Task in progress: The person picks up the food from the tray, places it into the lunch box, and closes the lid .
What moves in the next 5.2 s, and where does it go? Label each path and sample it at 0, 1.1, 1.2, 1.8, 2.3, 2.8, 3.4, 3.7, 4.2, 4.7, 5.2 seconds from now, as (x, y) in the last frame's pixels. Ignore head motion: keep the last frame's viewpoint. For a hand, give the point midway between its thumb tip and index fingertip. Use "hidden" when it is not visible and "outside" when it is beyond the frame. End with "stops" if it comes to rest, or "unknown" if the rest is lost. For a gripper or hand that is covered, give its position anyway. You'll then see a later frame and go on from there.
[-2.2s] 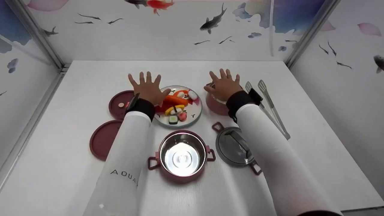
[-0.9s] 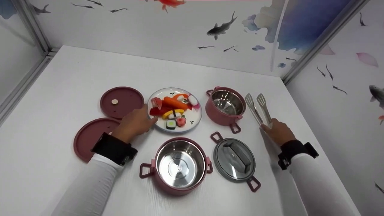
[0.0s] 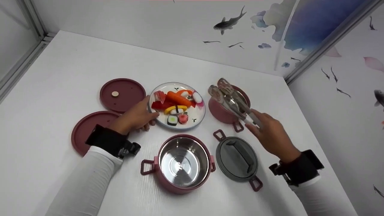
metal tongs: (236, 106) (217, 109) (217, 109) (249, 107) (252, 112) (242, 105) (212, 107) (211, 105) (208, 108) (216, 107) (256, 107)
pink and white toy radish: (197, 98) (197, 98) (198, 100) (226, 87) (231, 98) (230, 100) stops
orange toy carrot: (179, 99) (179, 99) (179, 99) (179, 99) (179, 99) (179, 99) (179, 99) (179, 99) (181, 100) (188, 97) (230, 92)
right hand: (251, 118) (229, 122) (228, 123) (258, 122) (261, 126) (249, 121) (219, 116) (218, 116) (217, 117) (228, 120) (265, 121)

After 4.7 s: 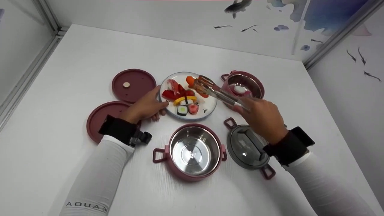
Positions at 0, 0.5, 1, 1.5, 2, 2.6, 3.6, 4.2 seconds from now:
metal tongs: (223, 96) (266, 95) (268, 103) (255, 93) (226, 90) (219, 92) (261, 92) (273, 102)
orange toy carrot: (197, 86) (241, 80) (244, 89) (234, 91) stops
orange shrimp sushi: (197, 82) (197, 82) (197, 82) (197, 82) (197, 82) (197, 85) (237, 72) (250, 87)
right hand: (239, 109) (279, 109) (280, 118) (269, 106) (241, 99) (231, 101) (275, 104) (287, 116)

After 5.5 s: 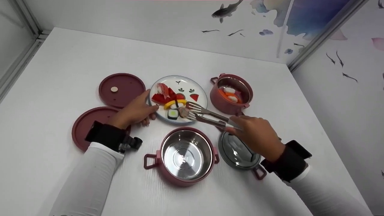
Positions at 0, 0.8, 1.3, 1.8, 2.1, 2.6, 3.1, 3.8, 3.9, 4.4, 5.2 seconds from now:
metal tongs: (214, 118) (255, 100) (258, 106) (243, 104) (217, 111) (206, 108) (205, 110) (221, 123) (223, 132) (221, 155) (222, 133)
small pink toy fruit: (185, 112) (228, 85) (234, 93) (232, 94) stops
yellow egg sushi: (175, 104) (175, 104) (175, 104) (175, 104) (175, 104) (175, 104) (175, 102) (186, 108) (186, 116) (186, 140) (179, 149)
right hand: (229, 128) (270, 114) (273, 119) (259, 118) (233, 119) (222, 116) (221, 121) (243, 137) (245, 145) (245, 167) (244, 147)

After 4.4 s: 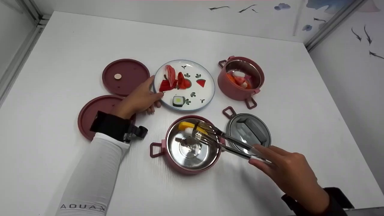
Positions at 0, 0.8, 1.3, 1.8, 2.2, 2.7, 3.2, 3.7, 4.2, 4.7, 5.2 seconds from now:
metal tongs: (228, 143) (230, 121) (217, 90) (210, 82) (207, 79) (206, 81) (210, 84) (219, 96) (220, 143) (218, 143) (213, 109)
yellow egg sushi: (192, 128) (185, 138) stops
red toy meat slice: (181, 80) (181, 80) (181, 80) (181, 80) (181, 80) (183, 76) (188, 80) (195, 86) (193, 132) (183, 152) (183, 152)
right hand: (254, 156) (253, 136) (235, 101) (225, 90) (221, 85) (219, 89) (224, 94) (238, 110) (245, 153) (244, 152) (233, 119)

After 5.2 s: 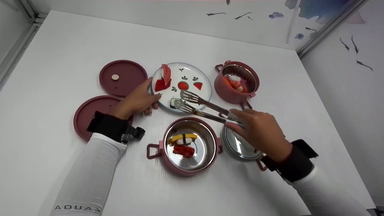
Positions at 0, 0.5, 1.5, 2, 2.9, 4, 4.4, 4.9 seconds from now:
metal tongs: (210, 111) (204, 107) (207, 107) (218, 130) (216, 146) (190, 78) (189, 80) (192, 81)
cucumber maki roll: (175, 103) (175, 103) (178, 99) (187, 119) (184, 158) stops
right hand: (230, 122) (222, 116) (225, 118) (245, 143) (243, 157) (208, 91) (205, 93) (208, 94)

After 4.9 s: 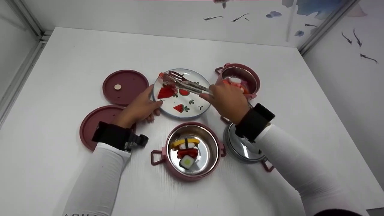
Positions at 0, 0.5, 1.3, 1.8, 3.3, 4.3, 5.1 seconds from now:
metal tongs: (191, 86) (214, 110) (231, 151) (223, 131) (195, 93) (240, 140) (242, 132)
pink fish sushi: (167, 79) (179, 97) (196, 141) (195, 153) stops
red ridged toy meat slice: (166, 92) (166, 92) (166, 92) (166, 92) (167, 88) (198, 127) (195, 134)
right hand: (209, 98) (236, 125) (258, 165) (247, 142) (213, 101) (269, 154) (268, 144)

